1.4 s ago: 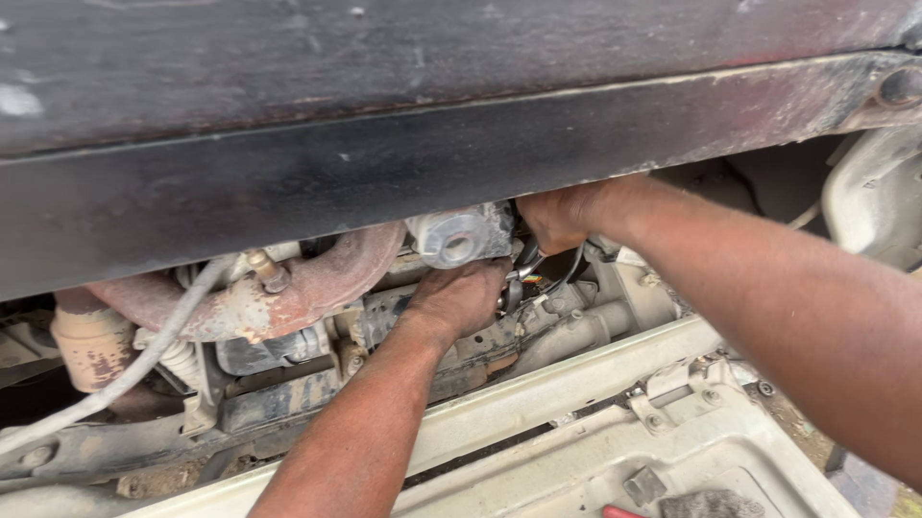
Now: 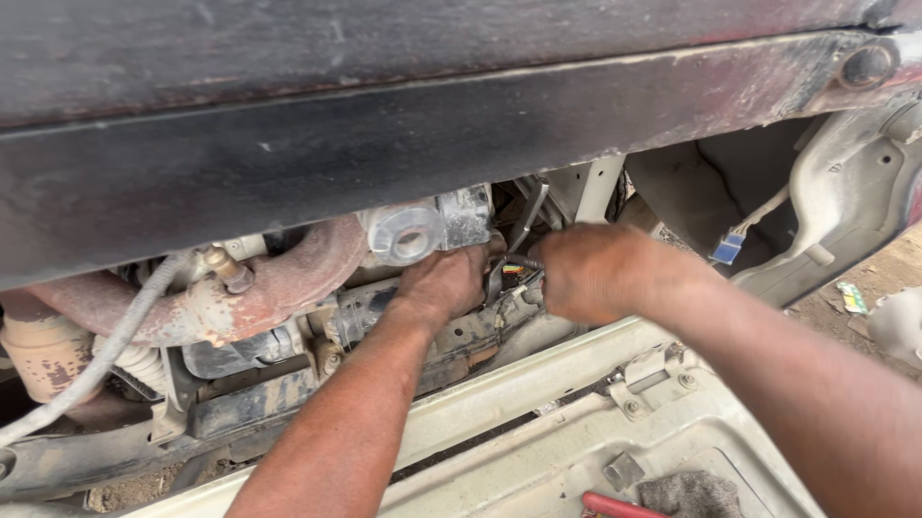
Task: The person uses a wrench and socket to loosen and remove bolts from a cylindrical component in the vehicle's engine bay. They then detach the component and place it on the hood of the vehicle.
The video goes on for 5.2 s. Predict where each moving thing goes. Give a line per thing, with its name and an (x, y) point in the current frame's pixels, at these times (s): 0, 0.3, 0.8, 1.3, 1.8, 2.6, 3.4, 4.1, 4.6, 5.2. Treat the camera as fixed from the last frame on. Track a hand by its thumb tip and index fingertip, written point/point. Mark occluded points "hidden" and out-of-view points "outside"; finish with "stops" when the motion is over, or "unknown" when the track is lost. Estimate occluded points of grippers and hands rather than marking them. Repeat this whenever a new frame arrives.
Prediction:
silver double-ended ring wrench: (539, 266) (554, 239) (551, 302) (570, 282) (530, 218) (523, 223) (545, 265) (550, 311) (568, 309) (518, 211)
left hand: (483, 279)/(506, 247) (502, 287)/(509, 262) (482, 297)/(513, 268) (487, 295)/(501, 265) (480, 296)/(494, 265) (470, 299)/(484, 269) (482, 292)/(506, 263) (476, 305)/(510, 269) (501, 298)/(516, 269) (468, 291)/(489, 267)
right hand: (564, 293)/(580, 305) (561, 245)/(551, 235) (578, 329)/(557, 299) (585, 287)/(620, 299) (526, 208)/(561, 202) (542, 215)/(559, 189) (576, 276)/(593, 276) (501, 374)/(573, 322) (618, 352)/(582, 306) (519, 146)/(519, 168)

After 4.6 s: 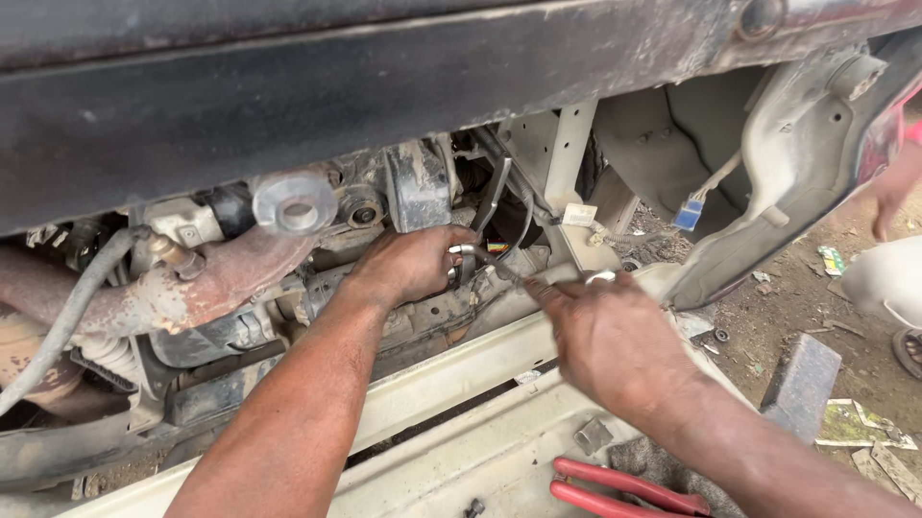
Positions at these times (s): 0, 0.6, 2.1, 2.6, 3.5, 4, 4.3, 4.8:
silver double-ended ring wrench: (529, 285) (475, 188) (477, 176) (474, 187) (483, 211) (509, 293) (519, 298) (546, 274)
left hand: (462, 277)/(478, 248) (430, 273)/(452, 248) (469, 283)/(456, 243) (471, 283)/(476, 252) (459, 275)/(464, 246) (452, 280)/(459, 251) (451, 277)/(460, 247) (455, 284)/(465, 242)
right hand: (578, 324)/(544, 282) (471, 121)/(474, 143) (455, 244)/(469, 248) (450, 146)/(449, 159) (501, 117)/(518, 150) (530, 385)/(547, 373) (535, 340)/(525, 310) (554, 291)/(554, 283)

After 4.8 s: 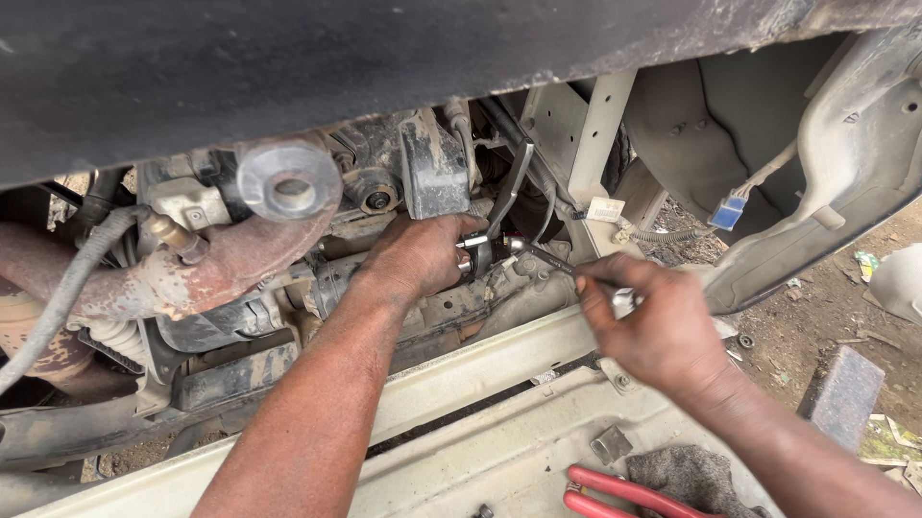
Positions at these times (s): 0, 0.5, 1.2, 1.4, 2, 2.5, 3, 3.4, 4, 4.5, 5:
silver double-ended ring wrench: (569, 269) (525, 187) (511, 174) (510, 172) (555, 287) (575, 259) outside stops
left hand: (471, 277)/(483, 233) (447, 277)/(476, 239) (460, 274)/(476, 240) (460, 272)/(472, 239) (448, 268)/(456, 250) (450, 270)/(456, 248) (435, 278)/(447, 264) (447, 274)/(447, 261) (441, 271)/(446, 268) (443, 255)/(451, 248) (442, 254)/(452, 240)
right hand: (577, 288)/(577, 279) (526, 163)/(539, 160) (527, 122)/(523, 127) (515, 111)/(516, 125) (594, 334)/(580, 281) (626, 296)/(640, 282) (565, 280)/(556, 251) (487, 253)/(485, 256) (499, 253)/(496, 258) (489, 271)/(482, 216) (488, 266)/(474, 222)

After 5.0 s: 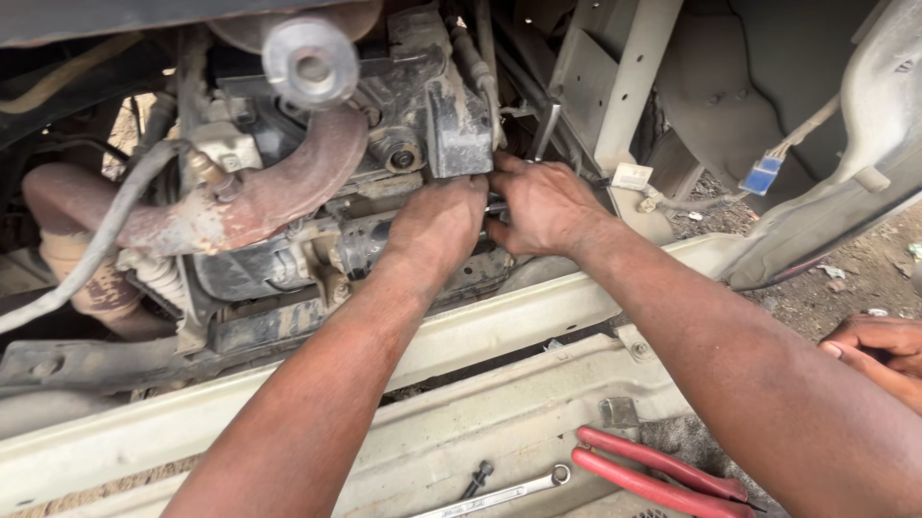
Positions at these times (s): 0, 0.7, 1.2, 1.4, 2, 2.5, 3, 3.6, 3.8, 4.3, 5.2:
long thin steel bolt: (494, 207) (493, 212) (497, 208) (498, 216) (498, 212) (494, 207) (485, 212) (482, 210) (473, 217) (453, 212) (448, 213)
left hand: (456, 213)/(468, 200) (465, 210)/(466, 200) (457, 214)/(465, 200) (455, 223)/(453, 216) (458, 228)/(459, 213) (458, 228)/(458, 203) (449, 225)/(449, 216) (455, 233)/(456, 200) (459, 235)/(460, 190) (409, 216)/(419, 198) (404, 205)/(408, 196)
right hand: (502, 227)/(491, 183) (498, 218)/(493, 195) (508, 217)/(496, 199) (510, 224)/(498, 192) (496, 224)/(490, 190) (492, 223)/(487, 195) (495, 223)/(486, 192) (485, 229)/(478, 183) (489, 218)/(484, 210) (469, 212)/(470, 204) (449, 202)/(455, 222)

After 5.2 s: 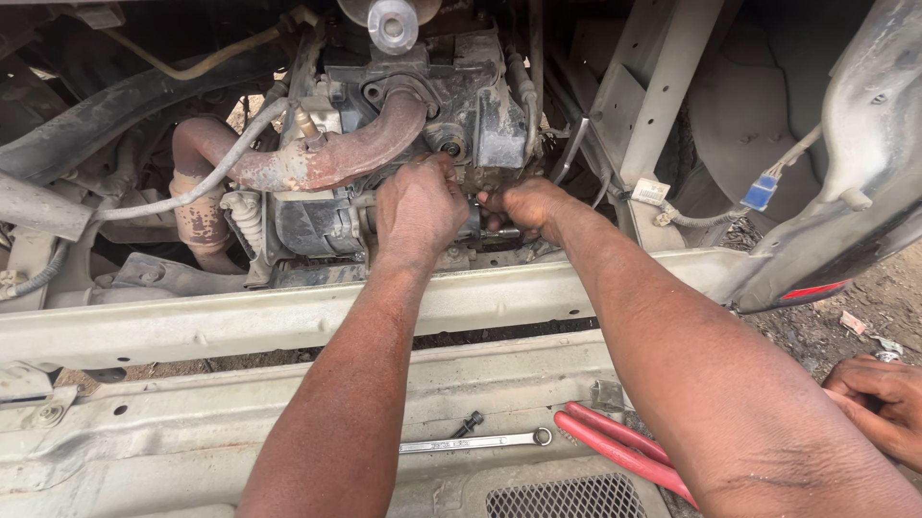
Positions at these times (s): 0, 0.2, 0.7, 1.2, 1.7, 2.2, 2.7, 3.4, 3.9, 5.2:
long thin steel bolt: (481, 200) (499, 201) (681, 231) (630, 396) stops
left hand: (444, 184)/(449, 179) (441, 184)/(446, 169) (452, 190)/(457, 180) (445, 189)/(451, 185) (455, 202)/(458, 198) (482, 236)/(503, 207) (484, 242)/(493, 220) (493, 230)/(492, 221) (489, 240)/(484, 221) (486, 232)/(497, 216)
right hand: (485, 196)/(488, 215) (523, 193)/(526, 212) (644, 242)/(672, 276) (527, 199)/(528, 191) (500, 228)/(488, 215) (501, 228)/(508, 211) (511, 225)/(517, 206) (516, 224)/(525, 219) (522, 224)/(527, 235) (522, 230)/(533, 242)

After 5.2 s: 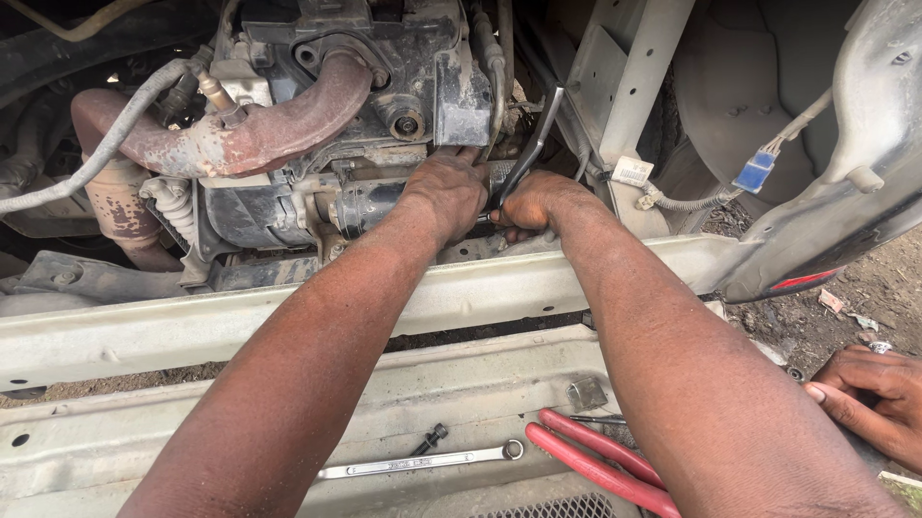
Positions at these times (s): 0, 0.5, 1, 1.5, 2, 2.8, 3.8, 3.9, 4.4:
silver double-ended ring wrench: (415, 463) (415, 463) (415, 463) (415, 463) (415, 463) (415, 463) (528, 344) (582, 234) (534, 170)
right hand: (493, 219)/(504, 232) (500, 211)/(506, 224) (498, 210)/(503, 224) (495, 208)/(504, 225) (494, 212)/(501, 225) (504, 217)/(510, 228) (554, 325)/(539, 281) (624, 238)/(656, 185) (545, 176)/(582, 164)

